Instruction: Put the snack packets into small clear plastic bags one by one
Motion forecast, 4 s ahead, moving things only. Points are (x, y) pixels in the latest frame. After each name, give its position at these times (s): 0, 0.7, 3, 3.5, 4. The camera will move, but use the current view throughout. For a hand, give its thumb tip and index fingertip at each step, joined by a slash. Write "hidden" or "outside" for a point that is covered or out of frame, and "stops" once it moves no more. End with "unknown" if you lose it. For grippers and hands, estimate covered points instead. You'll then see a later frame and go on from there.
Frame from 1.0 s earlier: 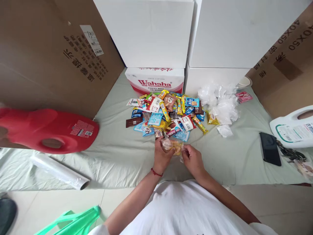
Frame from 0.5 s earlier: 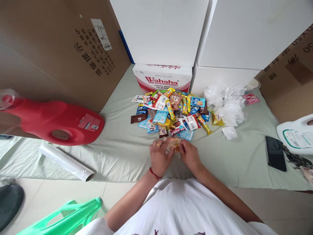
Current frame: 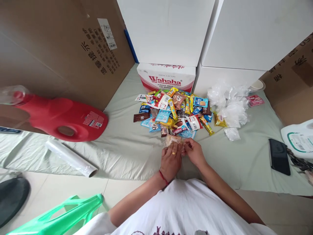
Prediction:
plastic-wrapped orange snack bundle: (175, 142) (169, 141) (264, 98) (260, 105) (260, 105)
clear plastic wrap sheet: (232, 134) (232, 134) (232, 134) (230, 135) (219, 136)
right hand: (183, 143)/(183, 145) (177, 140)/(181, 143) (276, 98)/(267, 104) (230, 136)/(232, 139) (216, 142)/(219, 138)

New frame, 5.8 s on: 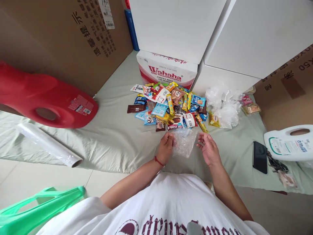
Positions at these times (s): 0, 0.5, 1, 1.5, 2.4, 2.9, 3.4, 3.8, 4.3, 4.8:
clear plastic wrap sheet: (184, 142) (179, 146) (179, 145) (182, 149) (176, 148) (175, 154) (171, 152) (175, 154) (178, 155) (184, 156)
left hand: (173, 133)/(174, 141) (173, 138)/(173, 145) (156, 136)/(155, 140) (166, 141)/(163, 145) (152, 135)/(151, 139) (154, 148)/(153, 147) (176, 143)/(171, 132) (159, 133)/(158, 139) (172, 147)/(177, 145) (174, 151)/(177, 140)
right hand: (205, 135)/(201, 136) (182, 140)/(182, 142) (204, 139)/(204, 141) (179, 143)/(177, 138) (189, 164)/(182, 164) (196, 145)/(196, 143) (185, 146)/(180, 145) (200, 141)/(197, 140) (196, 155)/(191, 151) (204, 170)/(197, 166)

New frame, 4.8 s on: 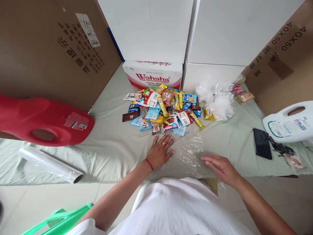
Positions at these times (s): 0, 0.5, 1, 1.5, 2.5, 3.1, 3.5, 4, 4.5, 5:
clear plastic wrap sheet: (185, 154) (182, 152) (179, 155) (182, 155) (178, 158) (176, 156) (175, 157) (177, 152) (177, 147) (179, 143)
red and white snack packet: (184, 118) (184, 118) (185, 117) (185, 133) (173, 147) (171, 149) (175, 150) (180, 149) (180, 149) (180, 146)
brown snack packet with red ends: (144, 112) (144, 112) (144, 112) (144, 112) (140, 111) (172, 146) (177, 147) (181, 146) stops
left hand: (172, 150)/(174, 139) (165, 144)/(167, 134) (165, 145)/(167, 135) (164, 144)/(167, 135) (164, 144)/(167, 135) (164, 144)/(167, 134) (163, 144)/(167, 134) (154, 180)/(162, 174) (154, 143)/(154, 145) (172, 155)/(178, 150)
right hand: (204, 164)/(197, 161) (193, 128)/(190, 128) (177, 110)/(180, 110) (187, 127)/(186, 127) (142, 117)/(142, 109) (175, 153)/(169, 141) (179, 155)/(174, 141) (202, 178)/(196, 171) (200, 145)/(199, 148) (180, 130)/(180, 123)

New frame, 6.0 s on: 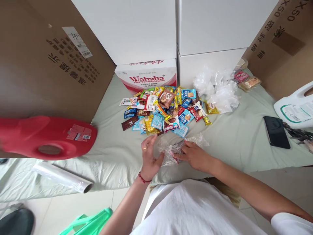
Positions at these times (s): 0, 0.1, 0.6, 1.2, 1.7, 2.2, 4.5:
clear plastic wrap sheet: (182, 148) (183, 149) (185, 148) (183, 149) (189, 146) (182, 145) (253, 87)
red and white snack packet: (177, 153) (176, 155) (178, 151) (177, 150) (186, 147) (182, 145) (253, 88)
brown snack packet with red ends: (178, 152) (177, 154) (180, 149) (179, 148) (186, 145) (182, 144) (253, 87)
left hand: (162, 152)/(161, 139) (166, 152)/(169, 136) (165, 158)/(172, 158) (163, 157)/(161, 156) (180, 145)/(184, 146) (180, 148)/(182, 149) unknown
right hand: (185, 157)/(172, 155) (185, 156)/(172, 154) (182, 156)/(174, 149) (185, 155)/(171, 151) (194, 155)/(184, 151) (185, 141)/(185, 143) (215, 102)/(215, 98)

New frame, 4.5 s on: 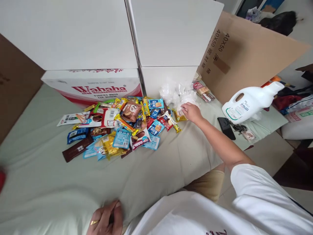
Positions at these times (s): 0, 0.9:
folded clear plastic wrap: (182, 109) (163, 144)
right hand: (183, 110)/(182, 107) (170, 148)/(169, 149)

